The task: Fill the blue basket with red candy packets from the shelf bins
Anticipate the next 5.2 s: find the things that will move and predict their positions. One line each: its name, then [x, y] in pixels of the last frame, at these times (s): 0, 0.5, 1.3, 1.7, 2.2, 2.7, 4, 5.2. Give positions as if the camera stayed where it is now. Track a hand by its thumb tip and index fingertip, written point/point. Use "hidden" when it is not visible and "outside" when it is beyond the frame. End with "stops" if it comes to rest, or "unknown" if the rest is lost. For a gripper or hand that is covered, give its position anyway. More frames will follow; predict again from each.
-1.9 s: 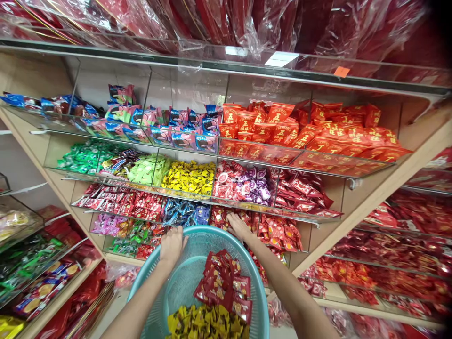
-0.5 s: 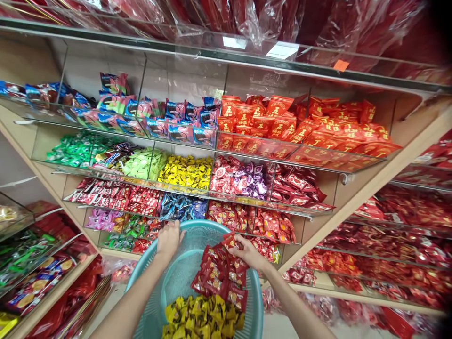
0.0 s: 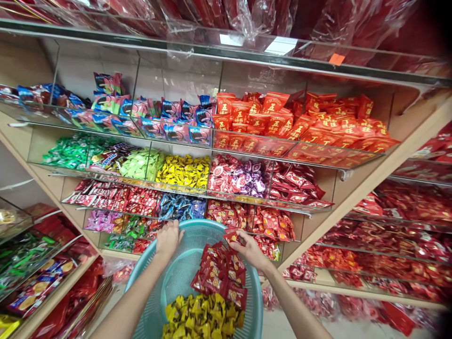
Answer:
red candy packet: [232, 236] [234, 280] [218, 252] [212, 252] [210, 252] hidden hidden hidden
right hand: [232, 244]/[228, 237] [234, 288]/[234, 287] [215, 256]/[213, 244] [211, 252]/[207, 250] [214, 262]/[209, 260] [208, 266]/[207, 245] [227, 263]/[223, 243] [232, 263]/[236, 257]

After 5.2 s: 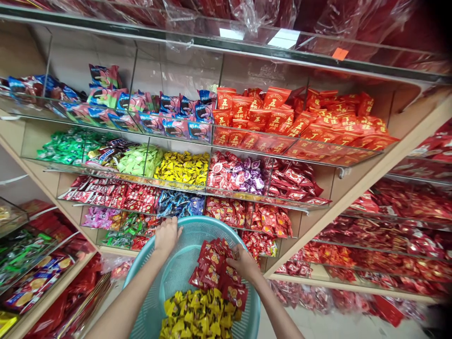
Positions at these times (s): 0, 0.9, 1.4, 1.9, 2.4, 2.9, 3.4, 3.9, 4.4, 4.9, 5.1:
red candy packet: hidden hidden hidden hidden hidden hidden hidden [235, 227] [236, 266] [238, 269] [236, 270]
right hand: [230, 259]/[234, 253] [228, 258]/[227, 243] [221, 244]/[222, 235] [215, 245]/[215, 241] [218, 214]/[223, 204] [215, 218]/[221, 206] [215, 215]/[220, 213] [234, 235]/[231, 227] [242, 281]/[232, 262] [243, 272]/[238, 260] [245, 281]/[238, 265]

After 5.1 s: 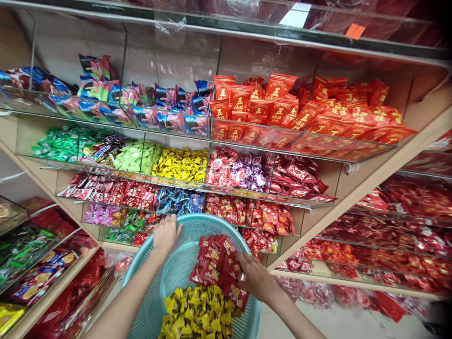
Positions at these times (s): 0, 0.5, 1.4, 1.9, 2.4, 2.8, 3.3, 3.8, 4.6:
blue plastic basket: [191, 282] [191, 282] [191, 283] [191, 283] [191, 283] [191, 278] [190, 272] stops
right hand: [244, 279]/[238, 263] [243, 276]/[231, 256] [238, 244]/[231, 234] [233, 250]/[230, 242] [232, 232]/[232, 226] [221, 202]/[220, 195] unknown

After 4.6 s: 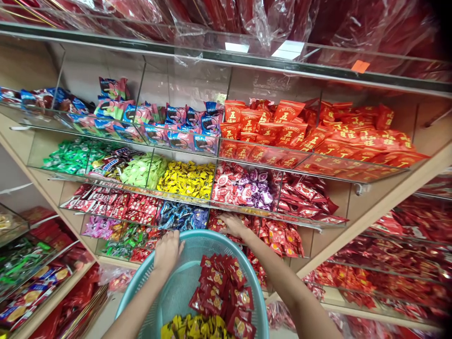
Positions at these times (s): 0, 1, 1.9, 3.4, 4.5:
red candy packet: hidden [222, 227] [225, 228] [225, 294] hidden
right hand: [221, 233]/[216, 217] [220, 236]/[218, 225] [225, 239]/[221, 228] [226, 311]/[222, 289] [216, 286]/[226, 274]

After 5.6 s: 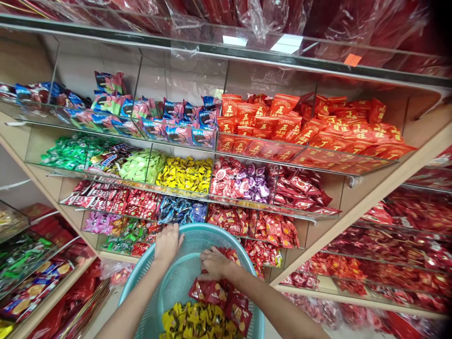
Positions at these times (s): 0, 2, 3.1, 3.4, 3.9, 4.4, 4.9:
red candy packet: hidden hidden hidden [224, 219] [244, 285] [243, 293] [241, 275]

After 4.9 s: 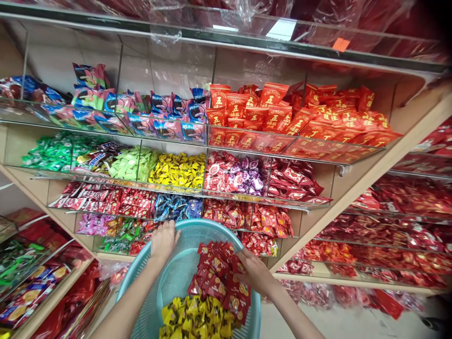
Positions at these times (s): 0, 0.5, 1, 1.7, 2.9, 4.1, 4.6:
red candy packet: [238, 266] [236, 276] [236, 276] [236, 277] [234, 277] hidden hidden
right hand: [238, 276]/[233, 257] [238, 228]/[234, 223] [240, 217]/[230, 213] [236, 219]/[232, 218] [235, 252]/[234, 250] [202, 252]/[214, 253] [199, 258]/[214, 253]

